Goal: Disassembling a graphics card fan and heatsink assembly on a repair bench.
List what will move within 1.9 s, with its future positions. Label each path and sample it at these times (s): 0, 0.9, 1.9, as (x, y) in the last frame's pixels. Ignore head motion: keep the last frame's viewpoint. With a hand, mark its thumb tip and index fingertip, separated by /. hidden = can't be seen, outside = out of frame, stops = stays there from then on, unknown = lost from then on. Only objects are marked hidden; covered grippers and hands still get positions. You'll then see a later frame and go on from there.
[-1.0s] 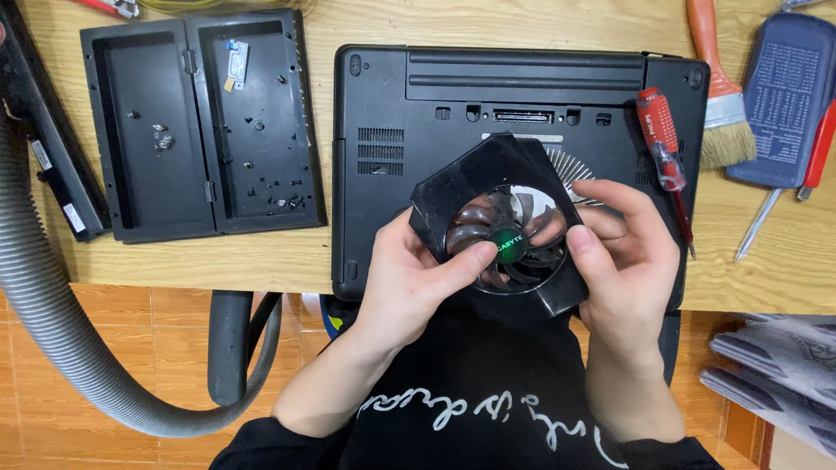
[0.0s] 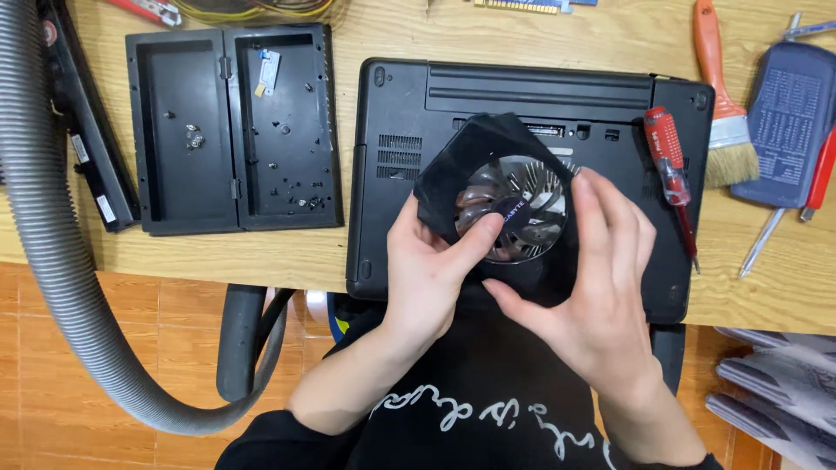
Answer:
black Gigabyte fan with shroud: (503, 209) (606, 173) (592, 212)
left hand: (495, 221)/(478, 180) (426, 329)/(396, 214) (490, 294)/(526, 140)
right hand: (492, 288)/(585, 181) (598, 271)/(709, 128) (609, 291)/(645, 146)

